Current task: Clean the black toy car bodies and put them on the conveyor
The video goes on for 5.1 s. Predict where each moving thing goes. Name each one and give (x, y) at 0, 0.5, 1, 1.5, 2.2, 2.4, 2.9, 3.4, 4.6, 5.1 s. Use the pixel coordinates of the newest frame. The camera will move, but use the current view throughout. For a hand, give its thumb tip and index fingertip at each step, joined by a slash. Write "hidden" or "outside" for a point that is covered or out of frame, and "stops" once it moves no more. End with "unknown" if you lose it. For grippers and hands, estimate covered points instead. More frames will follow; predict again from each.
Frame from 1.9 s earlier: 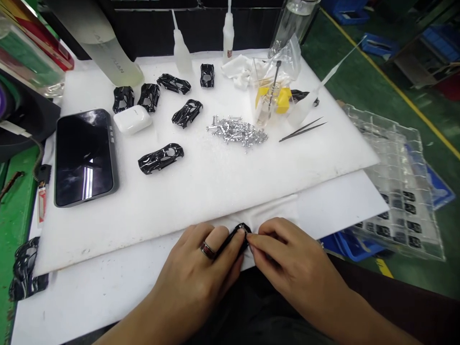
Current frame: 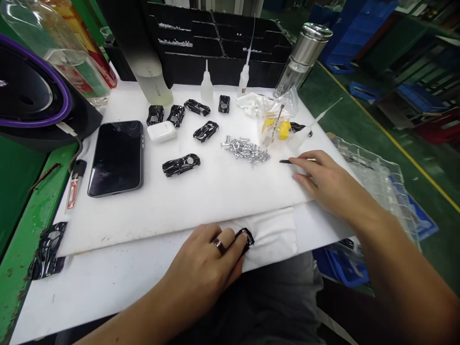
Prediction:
black tweezers: (298, 161) (318, 163) (353, 166) (295, 219) (293, 228) (288, 234) (288, 237) (297, 231) (304, 234) (313, 169)
right hand: (297, 175)/(289, 160) (313, 162)/(316, 149) (316, 173)/(316, 166) (260, 226)/(257, 223) (257, 235)/(253, 227) (257, 237)/(252, 229) (256, 237)/(252, 230) (266, 243)/(261, 237) (264, 244)/(259, 239) (298, 181)/(296, 172)

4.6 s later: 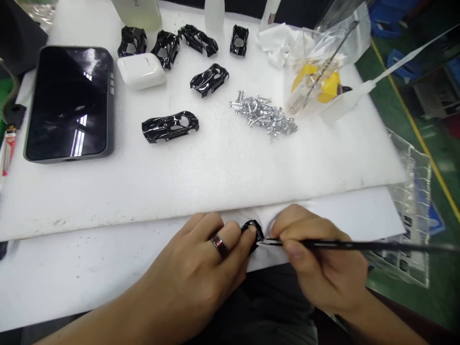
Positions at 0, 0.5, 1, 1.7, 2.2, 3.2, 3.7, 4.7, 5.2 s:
black tweezers: (352, 246) (374, 146) (372, 214) (321, 210) stops
right hand: (280, 246)/(277, 242) (342, 165)/(333, 151) (315, 215)/(304, 205) (261, 256)/(260, 274) (278, 217)/(266, 222) unknown

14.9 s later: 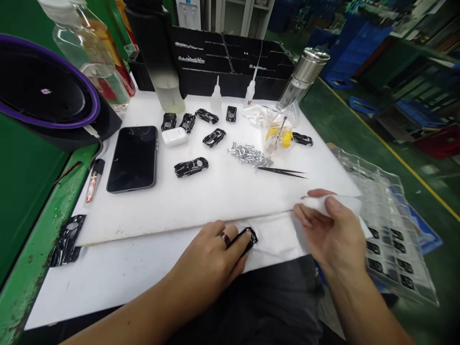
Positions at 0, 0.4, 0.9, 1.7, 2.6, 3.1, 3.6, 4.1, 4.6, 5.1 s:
white squeeze bottle with long nozzle: (332, 205) (309, 216) (304, 211) (307, 211) (308, 211) (309, 212) (312, 214) (310, 213) (311, 215) (309, 176)
left hand: (245, 251)/(254, 235) (244, 252)/(253, 233) (243, 253)/(254, 231) (238, 253)/(251, 231) (237, 253)/(252, 233) (236, 253)/(251, 232) (238, 253)/(252, 232) (237, 255)/(251, 233) (238, 253)/(252, 232) (246, 250)/(257, 233)
right hand: (324, 195)/(312, 194) (309, 201)/(291, 217) (301, 199)/(286, 216) (299, 202)/(286, 215) (299, 201)/(284, 216) (300, 202)/(285, 216) (304, 202)/(288, 218) (299, 200)/(288, 220) (300, 203)/(289, 219) unknown

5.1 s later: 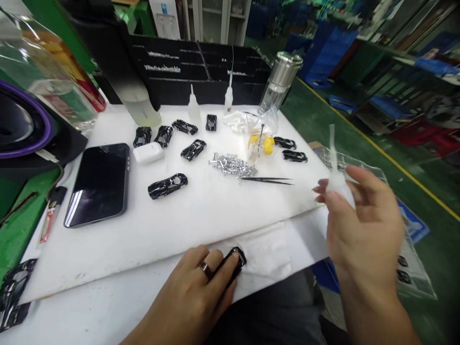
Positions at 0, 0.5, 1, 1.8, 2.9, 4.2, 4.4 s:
white squeeze bottle with long nozzle: (294, 185) (291, 156) (289, 157) stops
thin metal rod: (260, 138) (260, 138) (258, 136) (261, 228) (259, 234) (262, 141) (262, 141)
left hand: (233, 277)/(243, 255) (230, 275)/(243, 255) (230, 278)/(243, 259) (232, 279)/(242, 254) (228, 279)/(240, 253) (233, 279)/(242, 257) (222, 278)/(236, 252)

